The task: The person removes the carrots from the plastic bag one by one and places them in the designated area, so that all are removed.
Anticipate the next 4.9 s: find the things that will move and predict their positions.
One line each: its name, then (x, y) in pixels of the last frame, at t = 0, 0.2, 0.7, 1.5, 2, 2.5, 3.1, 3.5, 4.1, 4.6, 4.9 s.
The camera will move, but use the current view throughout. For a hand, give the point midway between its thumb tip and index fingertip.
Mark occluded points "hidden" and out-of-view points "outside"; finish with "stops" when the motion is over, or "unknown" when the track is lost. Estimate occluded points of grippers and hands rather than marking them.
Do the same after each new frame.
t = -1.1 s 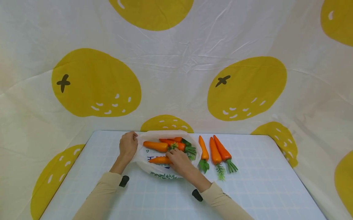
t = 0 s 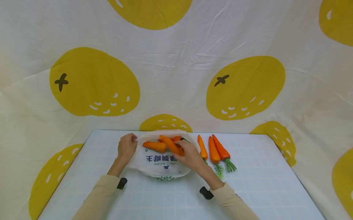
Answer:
orange carrot with feathery leaves: (172, 145) (177, 141) (187, 135) (205, 131) (219, 130) (232, 133) (236, 141) (235, 145) (231, 149) (229, 151) (229, 151)
right hand: (172, 150) (176, 146) (186, 138) (206, 133) (222, 131) (235, 133) (239, 140) (238, 145) (235, 149) (232, 151) (232, 151)

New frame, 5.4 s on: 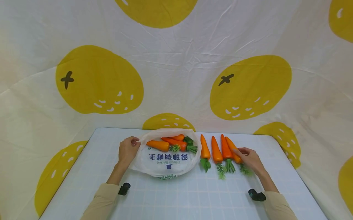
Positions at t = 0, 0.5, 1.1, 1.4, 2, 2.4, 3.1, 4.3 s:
left hand: (137, 143) (141, 141) (141, 141) (142, 141) (144, 143) (146, 142) (146, 141) (142, 136)
right hand: (237, 152) (239, 153) (236, 153) (238, 146) (221, 139) (206, 137) (184, 139) (153, 146)

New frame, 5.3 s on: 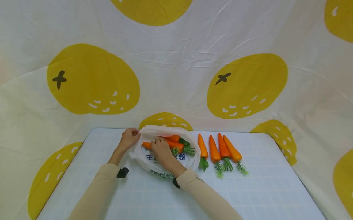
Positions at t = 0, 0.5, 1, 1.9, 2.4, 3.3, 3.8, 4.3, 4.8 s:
orange carrot with feathery leaves: (152, 146) (153, 150) (157, 153) (164, 150) (170, 144) (186, 131) (202, 128) (217, 130) (231, 130)
left hand: (137, 134) (136, 134) (139, 136) (135, 149) (134, 155) (133, 157) stops
right hand: (151, 148) (155, 151) (157, 157) (162, 153) (168, 145) (187, 131) (204, 128) (221, 129) (234, 129)

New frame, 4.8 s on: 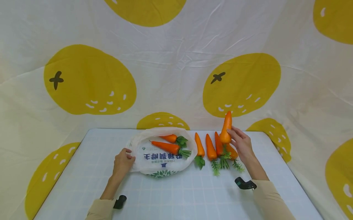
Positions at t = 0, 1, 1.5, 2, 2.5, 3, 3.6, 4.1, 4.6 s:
orange carrot with feathery leaves: (227, 128) (245, 138) (243, 143) (238, 146) stops
right hand: (230, 128) (249, 137) (247, 142) (242, 145) (239, 147) (241, 148) (236, 140) (218, 138) (199, 139)

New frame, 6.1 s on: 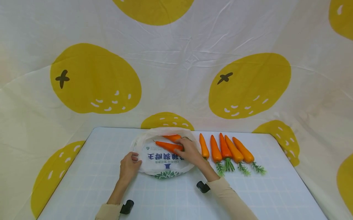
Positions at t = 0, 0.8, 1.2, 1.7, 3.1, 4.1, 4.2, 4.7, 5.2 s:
red-orange carrot with green stalks: (171, 147) (169, 148) (169, 148) (171, 145) (196, 129) (223, 128) (225, 128) (237, 131) (247, 134)
right hand: (173, 147) (170, 150) (170, 151) (172, 148) (197, 131) (225, 130) (228, 130) (240, 133) (250, 136)

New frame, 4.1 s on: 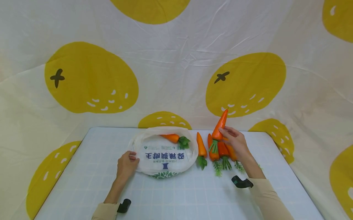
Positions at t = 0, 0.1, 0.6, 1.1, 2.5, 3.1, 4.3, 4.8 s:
red-orange carrot with green stalks: (220, 126) (222, 127) (234, 129) (243, 132) (252, 142) (250, 143) (248, 147) (248, 148)
right hand: (222, 128) (225, 128) (237, 131) (247, 134) (257, 141) (256, 144) (253, 147) (252, 148)

